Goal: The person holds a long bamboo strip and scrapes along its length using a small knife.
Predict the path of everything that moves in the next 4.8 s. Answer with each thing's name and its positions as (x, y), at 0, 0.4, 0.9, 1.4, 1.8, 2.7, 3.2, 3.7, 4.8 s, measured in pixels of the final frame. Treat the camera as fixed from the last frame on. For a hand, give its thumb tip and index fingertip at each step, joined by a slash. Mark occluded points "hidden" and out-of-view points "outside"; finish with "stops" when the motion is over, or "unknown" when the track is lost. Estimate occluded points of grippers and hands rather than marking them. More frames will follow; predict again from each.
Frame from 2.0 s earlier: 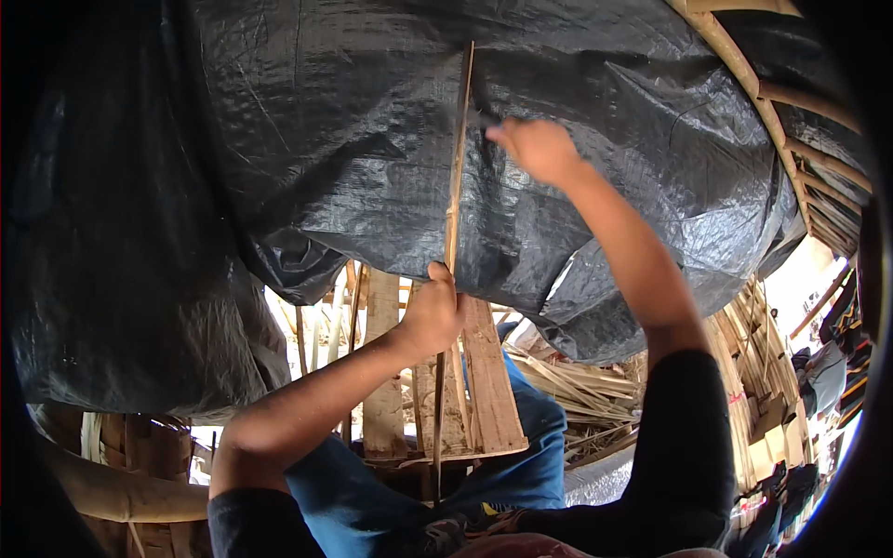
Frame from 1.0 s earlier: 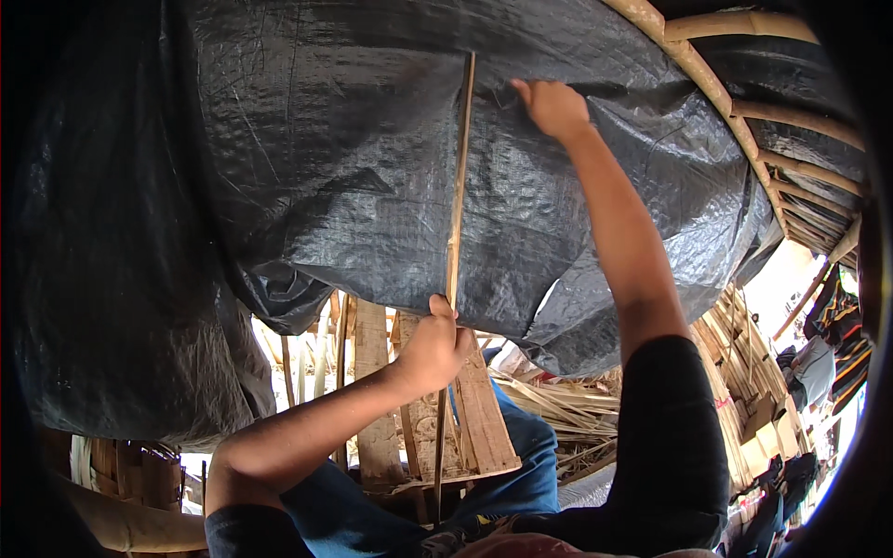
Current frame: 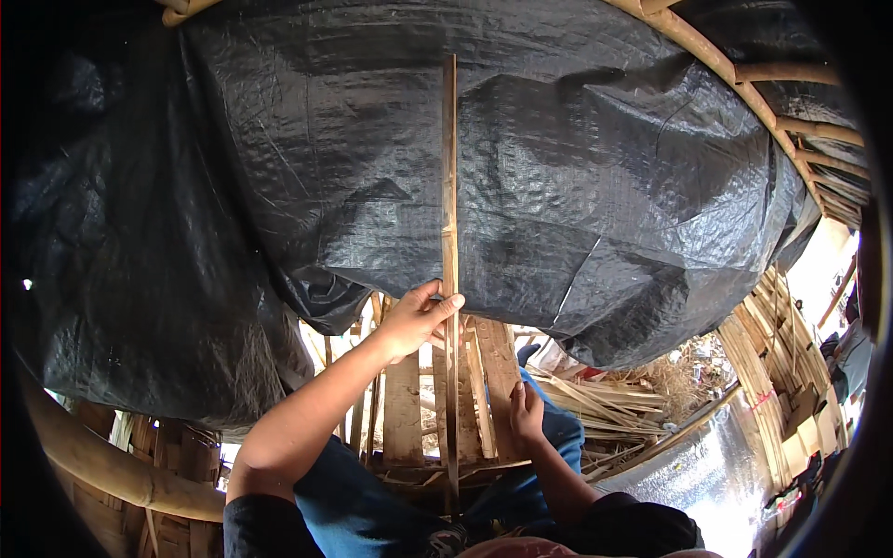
long bamboo strip: (451, 286) (447, 287) (452, 294) (452, 294) (452, 294) (452, 294) (455, 299) (450, 304) (455, 314)
small blue-handled knife: hidden hidden (520, 389) (588, 375) (499, 352) (496, 281) (472, 240) (459, 282) (462, 305)
left hand: (458, 294)/(455, 302) (456, 294)/(438, 295) (408, 340)/(390, 330) (415, 319)/(402, 308) (417, 315)/(407, 303) (405, 276)/(395, 246) (449, 289)/(447, 305) (442, 297)/(444, 316) (445, 298)/(449, 311)
right hand: (520, 382)/(514, 398) (512, 386)/(507, 396) (520, 390)/(514, 398) (546, 372)/(532, 361) (511, 365)/(495, 370) (509, 292)/(510, 281) (476, 242)/(472, 249) (463, 284)/(466, 289) (467, 318)/(472, 321)

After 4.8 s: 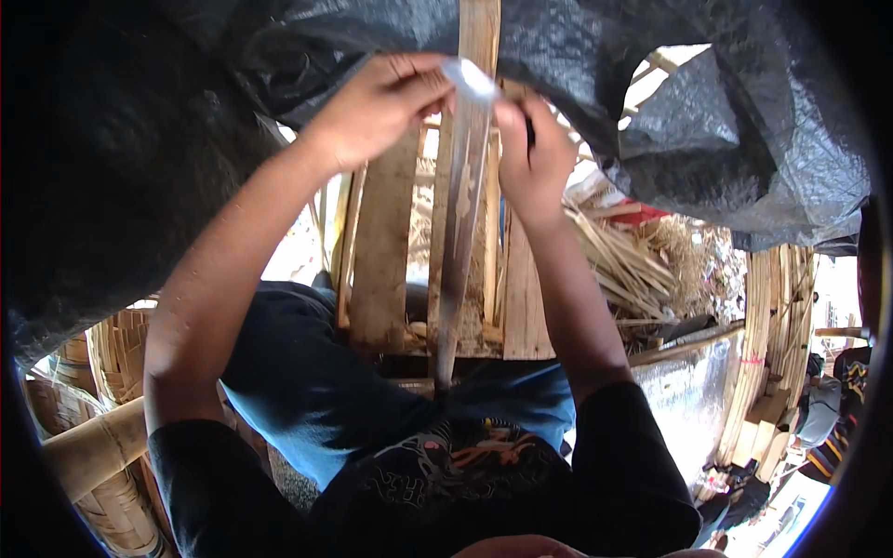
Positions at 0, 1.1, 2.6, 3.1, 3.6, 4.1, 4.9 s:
long bamboo strip: (473, 105) (471, 125) (477, 135) (471, 107) (469, 118) (463, 126) (448, 170)
small blue-handled knife: (488, 92) (474, 242) (476, 293) (463, 266) (478, 245) (469, 272) (463, 239)
left hand: (459, 73)/(463, 98) (472, 60)/(466, 95) (472, 65)/(470, 112) (455, 61)/(469, 120) (464, 52)/(485, 114) (463, 57)/(477, 122) (447, 38)/(473, 108)
right hand: (494, 115)/(502, 122) (478, 245)/(486, 247) (482, 278)/(492, 280) (456, 276)/(477, 278) (489, 252)/(499, 257) (474, 268)/(485, 271) (478, 263)/(490, 265)

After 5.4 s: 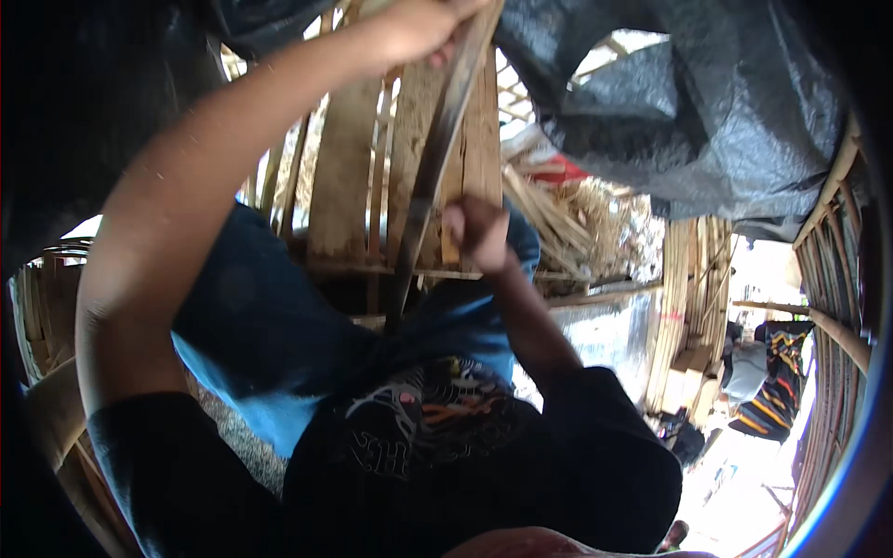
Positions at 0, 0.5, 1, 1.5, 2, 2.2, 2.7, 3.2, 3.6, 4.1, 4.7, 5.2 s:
long bamboo strip: (472, 49) (496, 46) (496, 37) (492, 37) (490, 38) (489, 38) (490, 41) (487, 42) (482, 41) (485, 37) (493, 31) (489, 30)
small blue-handled knife: (440, 211) (475, 165) (505, 93) (503, 90) (495, 102) (487, 115) (475, 154) (467, 158) (501, 62) (507, 43) (521, 23) (516, 24)
left hand: outside/(465, 44) (514, 6)/(484, 23) (510, 11)/(483, 33) (507, 11)/(481, 33) (505, 12)/(482, 31) (504, 11)/(483, 28) (508, 13)/(482, 30) (501, 13)/(478, 26) (500, 13)/(476, 22) (499, 14)/(479, 29) stops
right hand: (448, 205)/(454, 210) (474, 158)/(465, 151) (506, 96)/(475, 107) (503, 97)/(471, 110) (496, 107)/(470, 121) (488, 119)/(470, 139) (477, 154)/(456, 172) (467, 159)/(455, 180) (493, 80)/(478, 99) (509, 60)/(479, 67) (522, 26)/(484, 26) (512, 31)/(482, 41)

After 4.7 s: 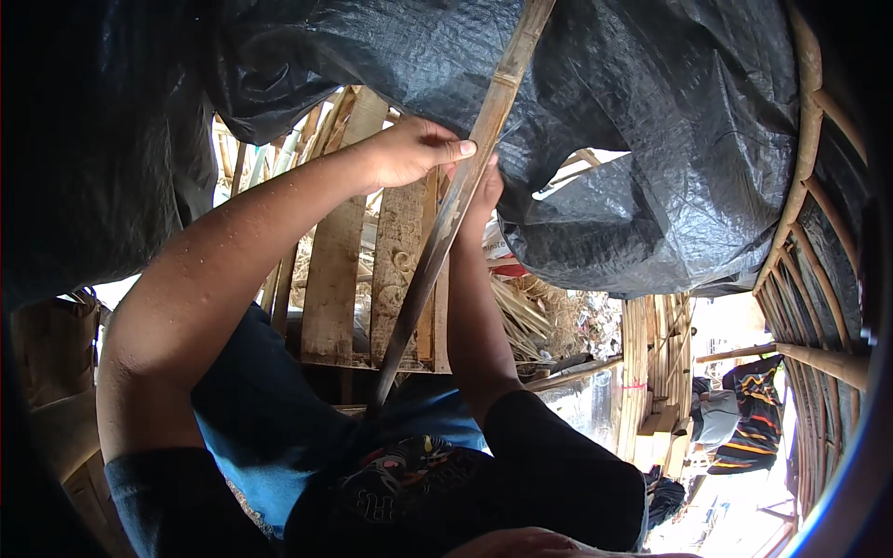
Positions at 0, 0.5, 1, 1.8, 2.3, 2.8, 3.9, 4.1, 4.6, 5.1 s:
small blue-handled knife: (495, 151) (491, 151) (466, 213) (489, 142) (489, 143) (476, 179) (450, 208) (487, 119) (476, 159) (445, 241)
left hand: (481, 148)/(462, 156) (475, 146)/(457, 157) (477, 148)/(457, 157) (469, 143)/(452, 161) (470, 145)/(453, 164) (471, 146)/(453, 166) (460, 145)/(441, 170) (461, 147)/(446, 166) (465, 147)/(444, 173) (463, 154)/(441, 176)
right hand: (496, 154)/(462, 152) (487, 160)/(459, 167) (464, 214)/(444, 227) (483, 158)/(464, 171) (487, 154)/(465, 164) (476, 181)/(456, 199) (456, 205)/(442, 219) (487, 140)/(472, 152) (472, 174)/(458, 190) (447, 244)/(433, 262)

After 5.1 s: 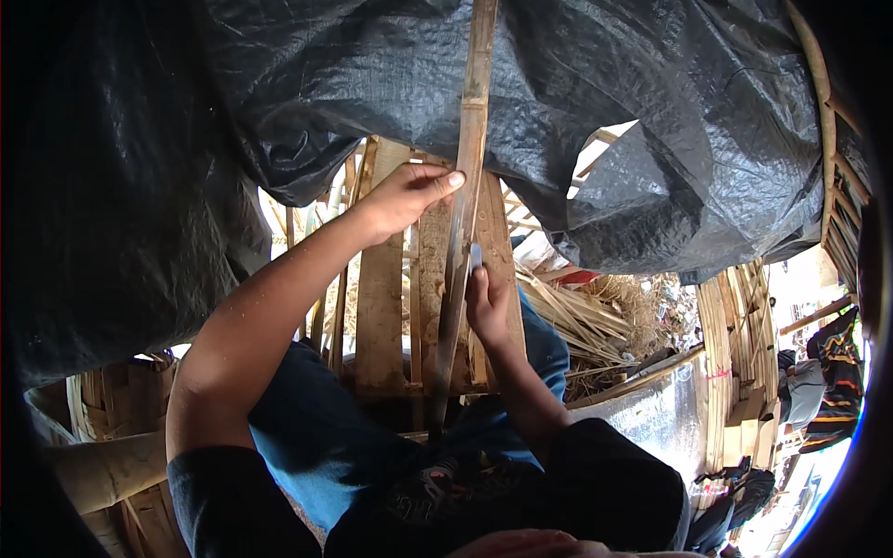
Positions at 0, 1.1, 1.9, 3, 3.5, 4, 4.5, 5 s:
small blue-handled knife: (476, 261) (465, 319) (473, 233) (494, 61) (491, 49) (481, 153) (487, 129) (486, 70)
right hand: (477, 263)/(469, 283) (468, 311)/(467, 325) (476, 240)/(475, 250) (498, 68)/(480, 95) (494, 65)/(483, 91) (484, 156)/(473, 175) (486, 137)/(481, 153) (494, 89)/(481, 114)

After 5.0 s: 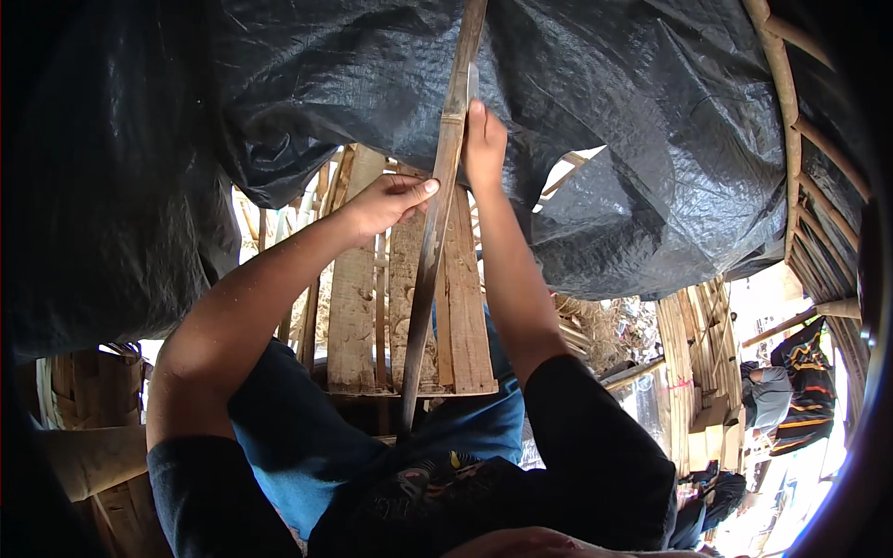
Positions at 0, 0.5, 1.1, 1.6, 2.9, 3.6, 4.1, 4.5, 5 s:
small blue-handled knife: (473, 89) (490, 88) (483, 91) (481, 120) (474, 128) (484, 58) (498, 10) (478, 70) (474, 94)
left hand: (438, 183)/(423, 207) (445, 181)/(436, 207) (440, 182)/(430, 209) (445, 182)/(437, 205) (443, 187)/(440, 194) (443, 185)/(431, 207) (448, 184)/(429, 209) stops
right hand: (479, 108)/(463, 130) (487, 104)/(464, 122) (482, 106)/(462, 128) (478, 136)/(466, 157) (472, 147)/(454, 162) (486, 74)/(468, 99) (501, 24)/(486, 46) (483, 73)/(470, 98) (475, 93)/(463, 122)

